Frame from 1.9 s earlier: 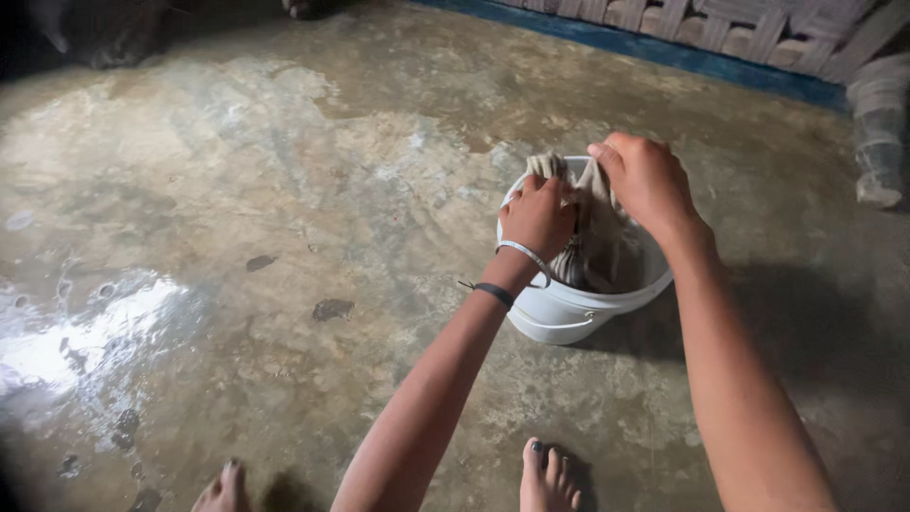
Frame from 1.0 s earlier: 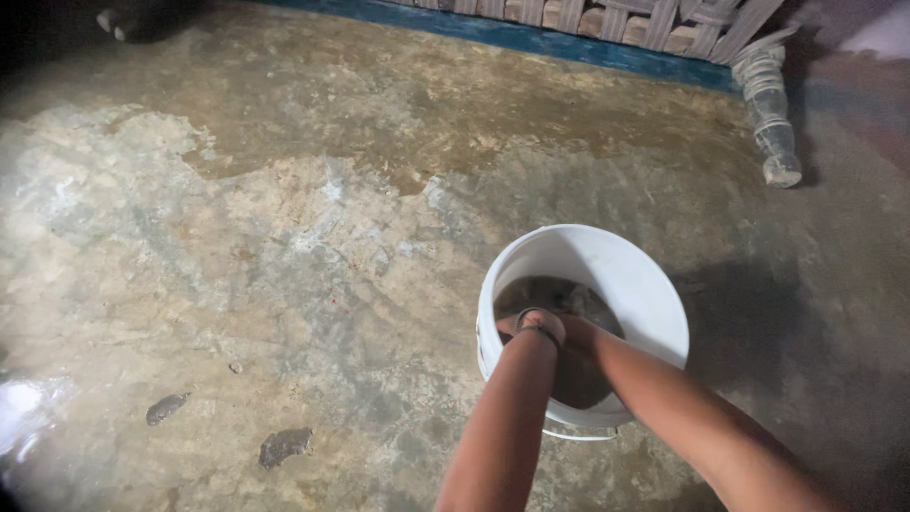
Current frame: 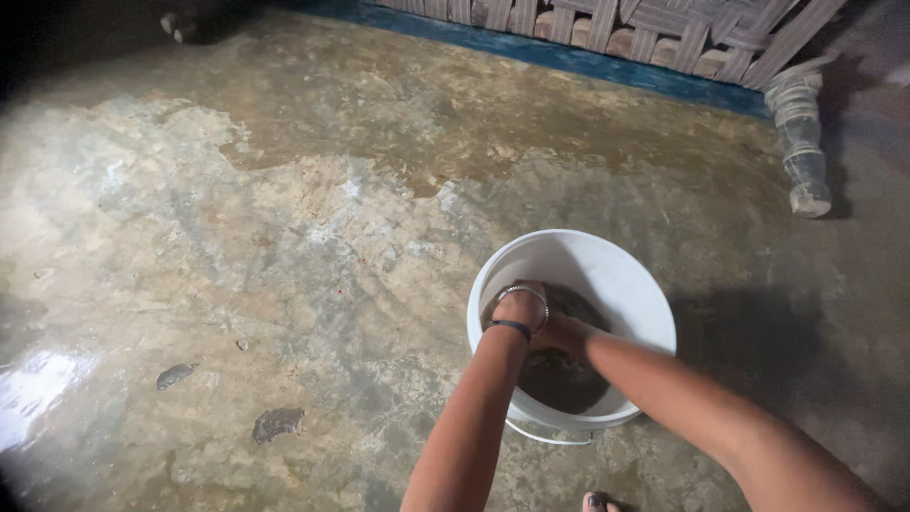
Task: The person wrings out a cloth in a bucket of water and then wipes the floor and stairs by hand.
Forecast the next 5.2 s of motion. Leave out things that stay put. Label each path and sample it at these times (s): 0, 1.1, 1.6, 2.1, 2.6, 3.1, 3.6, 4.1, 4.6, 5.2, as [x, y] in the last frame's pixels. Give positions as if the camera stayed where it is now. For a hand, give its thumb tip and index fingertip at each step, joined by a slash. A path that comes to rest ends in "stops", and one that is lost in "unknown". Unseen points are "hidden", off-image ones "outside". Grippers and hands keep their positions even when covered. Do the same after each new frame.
beige cloth with dark stripes: [552, 313] [580, 282] [564, 295] [535, 273] [560, 283] [557, 291] [566, 276] [587, 277] [587, 274] [363, 282]
left hand: [547, 312]/[533, 307] [534, 235]/[553, 251] [531, 264]/[541, 274] [514, 257]/[530, 266] [534, 252]/[545, 257] [533, 261]/[543, 260] [553, 261]/[559, 261] [598, 257]/[577, 266] [603, 266]/[583, 262] [323, 281]/[323, 278]
right hand: [523, 345]/[519, 338] [619, 263]/[580, 261] [611, 265]/[600, 262] [566, 257]/[580, 244] [578, 270]/[585, 267] [600, 257]/[583, 250] [579, 272]/[588, 264] [631, 267]/[604, 269] [621, 267]/[608, 276] [374, 313]/[382, 276]

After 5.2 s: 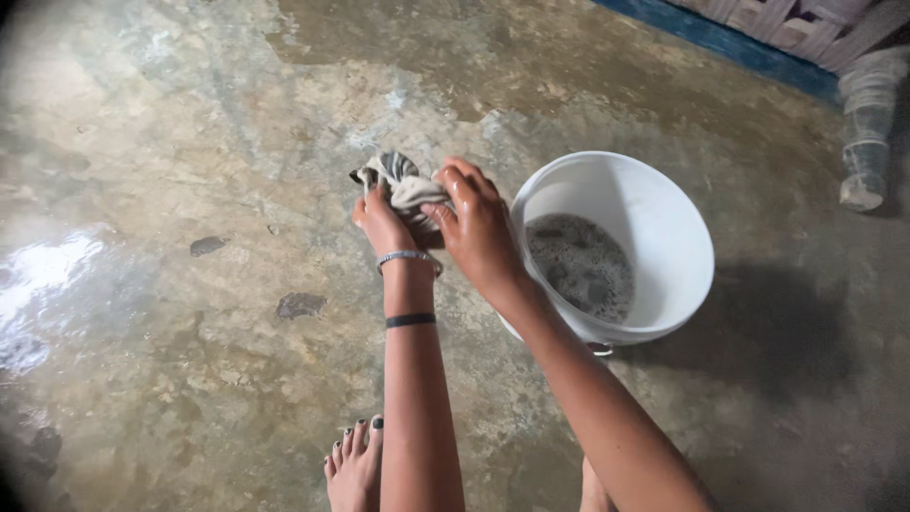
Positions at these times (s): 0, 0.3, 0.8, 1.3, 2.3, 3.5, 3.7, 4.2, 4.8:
beige cloth with dark stripes: [407, 196] [403, 188] [407, 210] [407, 210] [407, 210] [407, 210] [419, 206] [484, 101] [469, 180]
white plastic bucket: [609, 252] [609, 252] [609, 252] [631, 248] outside [710, 333] [710, 333] hidden hidden
left hand: [373, 184]/[371, 184] [348, 216]/[356, 232] [486, 214]/[482, 197] [545, 199]/[544, 187] [871, 290]/[826, 272] [416, 231]/[408, 225] [408, 245]/[399, 244] [419, 153]/[436, 155] [434, 216]/[388, 214]
right hand: [428, 207]/[442, 171] [420, 199]/[429, 175] [466, 251]/[484, 216] [481, 265]/[507, 239] [706, 303]/[770, 296] [436, 254]/[443, 245] [456, 227]/[456, 220] [521, 42]/[514, 32] [511, 135]/[523, 113]

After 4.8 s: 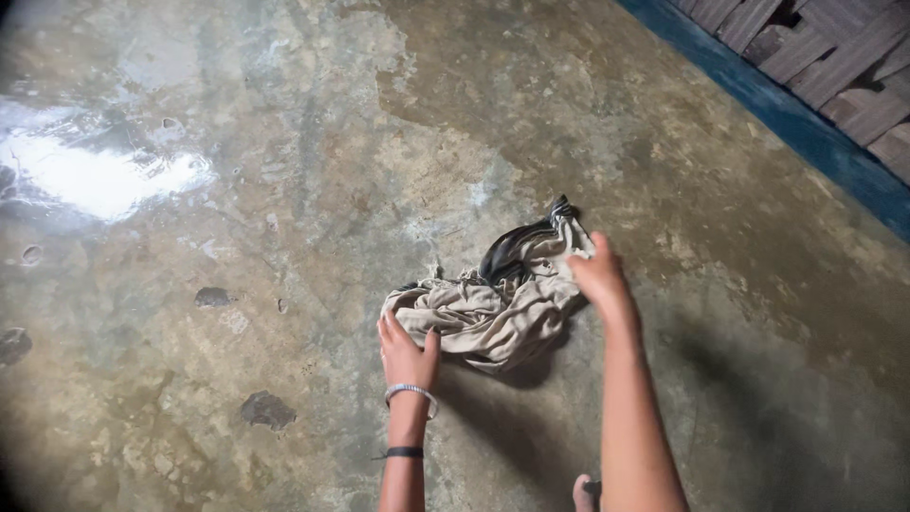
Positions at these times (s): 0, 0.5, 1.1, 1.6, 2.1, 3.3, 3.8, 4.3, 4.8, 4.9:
beige cloth with dark stripes: [495, 299] [502, 270] [410, 334] [448, 249] [315, 416] [595, 326] [584, 209] [456, 165] [542, 241] [583, 238]
left hand: [436, 330]/[384, 309] [503, 303]/[469, 259] [457, 392]/[410, 351] [469, 284]/[435, 238] [372, 415]/[312, 431] [576, 367]/[585, 315] [580, 233]/[576, 188] [485, 198]/[448, 168] [577, 280]/[538, 246] [614, 280]/[580, 241]
right hand: [568, 257]/[596, 230] [496, 241]/[540, 211] [418, 330]/[412, 295] [434, 224]/[463, 183] [300, 417]/[254, 403] [609, 329]/[651, 332] [587, 193]/[630, 183] [439, 160]/[443, 126] [533, 239]/[526, 208] [576, 232]/[575, 200]

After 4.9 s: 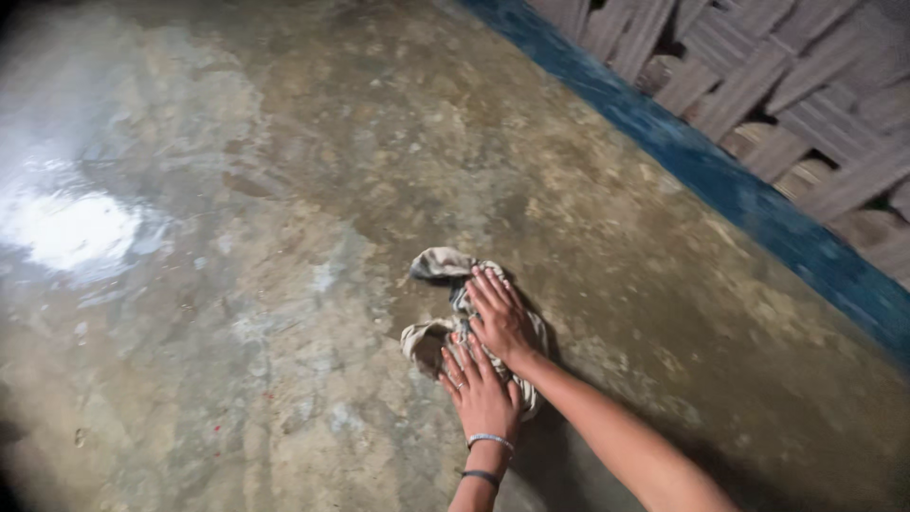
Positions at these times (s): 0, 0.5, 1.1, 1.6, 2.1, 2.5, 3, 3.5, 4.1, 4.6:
beige cloth with dark stripes: [473, 330] [698, 418] [501, 339] [712, 467] [762, 412] [679, 405] outside [801, 392] [593, 355] [438, 406]
left hand: [511, 380]/[468, 337] [695, 479]/[688, 413] [530, 401]/[495, 347] outside/[703, 468] [755, 473]/[750, 409] [684, 473]/[663, 408] outside [792, 449]/[800, 388] [600, 406]/[582, 352] [463, 465]/[421, 419]
right hand: [472, 317]/[468, 280] [699, 401]/[757, 391] [505, 328]/[500, 294] [713, 470]/[760, 457] [753, 393]/[805, 395] [678, 391]/[706, 363] outside [789, 373]/[836, 365] [584, 328]/[614, 297] [422, 385]/[438, 338]

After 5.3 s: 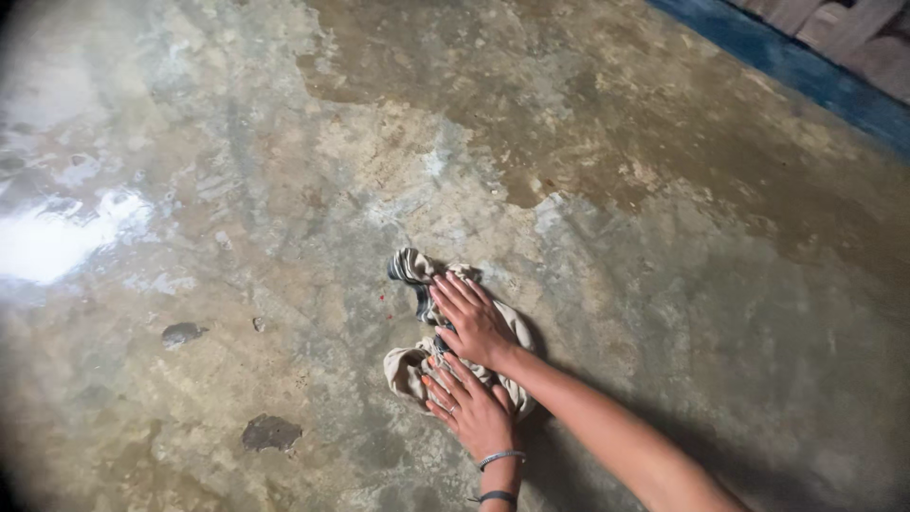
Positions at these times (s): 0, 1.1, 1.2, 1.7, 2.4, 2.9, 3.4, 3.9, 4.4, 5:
beige cloth with dark stripes: [455, 344] [675, 348] [674, 330] [852, 335] [762, 404] [503, 383] [515, 382] [334, 497] [389, 429] outside
left hand: [491, 381]/[442, 352] [697, 408]/[667, 358] [705, 392]/[673, 341] [858, 378]/[862, 331] [755, 469]/[758, 399] [533, 444]/[489, 400] [539, 442]/[503, 392] outside [382, 439]/[343, 418] outside
right hand: [442, 331]/[435, 289] [661, 331]/[690, 295] [669, 316]/[697, 282] [850, 326]/[901, 325] [748, 387]/[804, 379] [497, 368]/[511, 320] [505, 361]/[528, 323] [317, 487]/[297, 441] [387, 407]/[410, 360] outside

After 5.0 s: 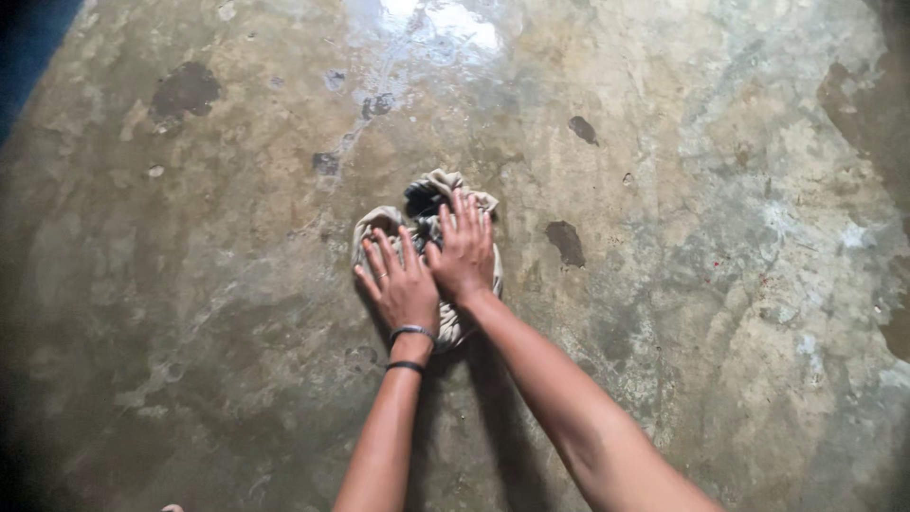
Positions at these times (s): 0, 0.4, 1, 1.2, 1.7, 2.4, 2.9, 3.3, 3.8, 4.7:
beige cloth with dark stripes: [427, 253] [485, 366] [365, 281] [335, 275] [330, 307] [276, 317] [334, 346] [389, 209] [263, 280] [189, 183]
left hand: [422, 258]/[401, 228] [478, 388]/[471, 341] [349, 285]/[336, 249] [323, 286]/[302, 249] [320, 316]/[306, 276] [252, 340]/[260, 294] [342, 324]/[335, 274] [392, 181]/[390, 140] [254, 265]/[231, 216] [176, 157]/[169, 110]
right hand: [428, 245]/[444, 204] [492, 367]/[518, 333] [369, 260]/[398, 225] [337, 264]/[357, 222] [335, 298]/[357, 259] [279, 386]/[303, 313] [346, 320]/[349, 280] [392, 185]/[403, 153] [262, 268]/[250, 224] [182, 159]/[183, 116]

